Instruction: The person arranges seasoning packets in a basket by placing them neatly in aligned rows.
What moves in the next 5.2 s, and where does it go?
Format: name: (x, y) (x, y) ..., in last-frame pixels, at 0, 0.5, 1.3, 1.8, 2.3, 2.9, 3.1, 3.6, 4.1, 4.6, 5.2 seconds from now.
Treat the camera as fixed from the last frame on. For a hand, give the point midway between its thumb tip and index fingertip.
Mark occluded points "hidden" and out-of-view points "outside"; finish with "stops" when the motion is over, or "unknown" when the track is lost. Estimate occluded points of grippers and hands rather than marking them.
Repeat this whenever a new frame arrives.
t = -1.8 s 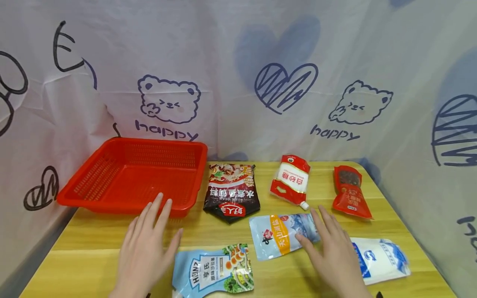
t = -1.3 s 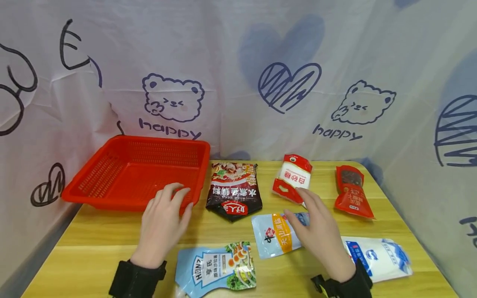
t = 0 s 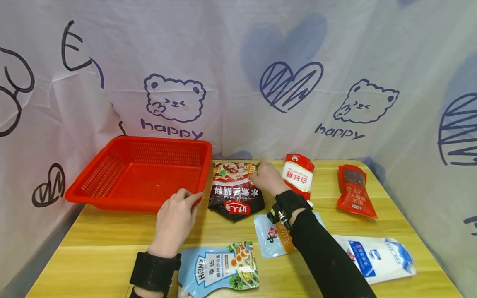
dark red and black fish seasoning packet: (236, 190) (235, 190) (235, 189) (241, 186) (247, 183) (252, 185) (252, 187) (251, 190) (251, 192) (248, 193) (243, 194)
left hand: (201, 197) (200, 197) (200, 197) (201, 197) (200, 198) (200, 198) (201, 197) (201, 197) (205, 187) (222, 176) (223, 179)
right hand: (252, 168) (245, 177) (245, 169) (250, 161) (258, 159) (267, 163) (269, 165) (269, 169) (268, 170) (266, 172) (259, 175)

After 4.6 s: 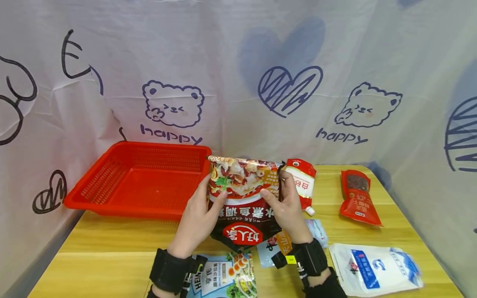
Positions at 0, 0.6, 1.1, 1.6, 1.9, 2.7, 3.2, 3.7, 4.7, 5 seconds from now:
left hand: (219, 181) (220, 185) (218, 184) (227, 190) (232, 195) (235, 194) (227, 194) (221, 192) (221, 192) (224, 196)
right hand: (264, 178) (257, 181) (275, 172) (258, 184) (252, 193) (254, 194) (265, 186) (271, 181) (270, 172) (256, 184)

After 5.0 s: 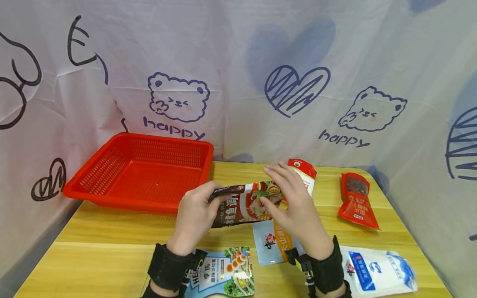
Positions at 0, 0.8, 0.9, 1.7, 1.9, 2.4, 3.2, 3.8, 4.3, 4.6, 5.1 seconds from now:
dark red and black fish seasoning packet: (241, 204) (242, 213) (242, 213) (241, 205) (240, 203) (240, 196) (237, 192) (209, 160) (164, 128) (148, 131) (123, 149)
left hand: (227, 192) (232, 200) (232, 200) (225, 190) (223, 189) (215, 186) (214, 182) (178, 148) (137, 113) (126, 113) (111, 128)
right hand: (260, 182) (253, 197) (254, 197) (260, 191) (261, 190) (262, 187) (258, 176) (245, 173) (212, 180) (205, 183) (201, 184)

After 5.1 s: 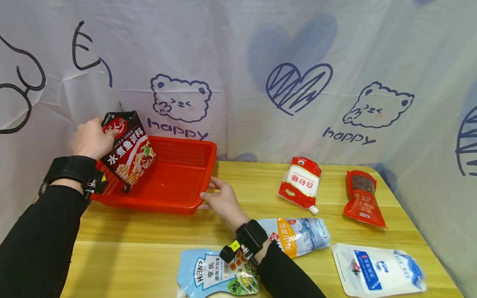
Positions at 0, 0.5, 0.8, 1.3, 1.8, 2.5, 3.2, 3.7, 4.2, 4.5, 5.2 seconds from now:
dark red and black fish seasoning packet: (127, 150) (114, 158) (111, 158) (111, 161) (96, 160) stops
left hand: (116, 129) (101, 140) (94, 143) (99, 132) (139, 137) (188, 194) (195, 204) stops
right hand: (204, 183) (204, 182) (204, 183) (204, 183) (204, 183) (204, 183) (211, 184) (244, 168) (295, 154) (314, 159) (309, 177)

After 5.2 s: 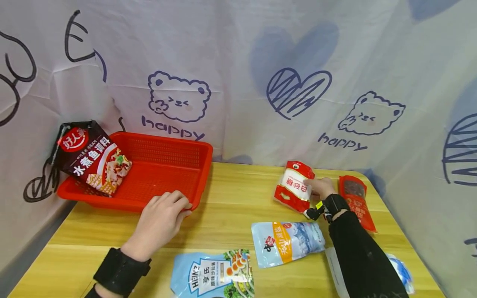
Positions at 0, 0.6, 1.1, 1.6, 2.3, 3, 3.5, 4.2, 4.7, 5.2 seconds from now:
red and white sugar pouch with spout: (295, 185) (293, 185) (291, 183) (289, 176) (274, 185) (256, 197) (255, 199) (248, 205) (245, 200) (244, 191)
left hand: (191, 206) (191, 207) (191, 206) (192, 206) (192, 206) (202, 185) (226, 170) (232, 181) (228, 175) (222, 171)
right hand: (303, 181) (301, 177) (301, 171) (302, 162) (286, 168) (270, 177) (268, 179) (262, 181) (262, 180) (261, 188)

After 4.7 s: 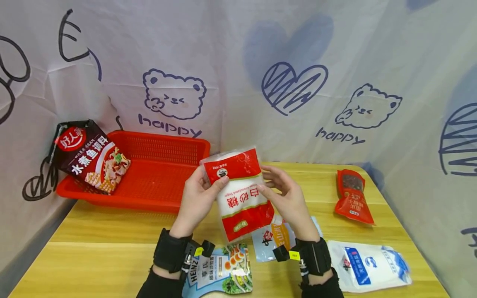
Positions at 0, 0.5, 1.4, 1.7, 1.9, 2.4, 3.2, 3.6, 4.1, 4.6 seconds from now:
red and white sugar pouch with spout: (238, 195) (237, 185) (245, 189) (246, 201) (244, 206) (243, 198) (239, 179) (241, 179) (245, 182) (247, 192)
left hand: (224, 171) (218, 167) (217, 170) (223, 179) (226, 184) (222, 179) (211, 168) (212, 169) (216, 172) (220, 182)
right hand: (258, 176) (257, 183) (263, 187) (265, 196) (263, 199) (264, 181) (261, 174) (261, 177) (268, 177) (268, 182)

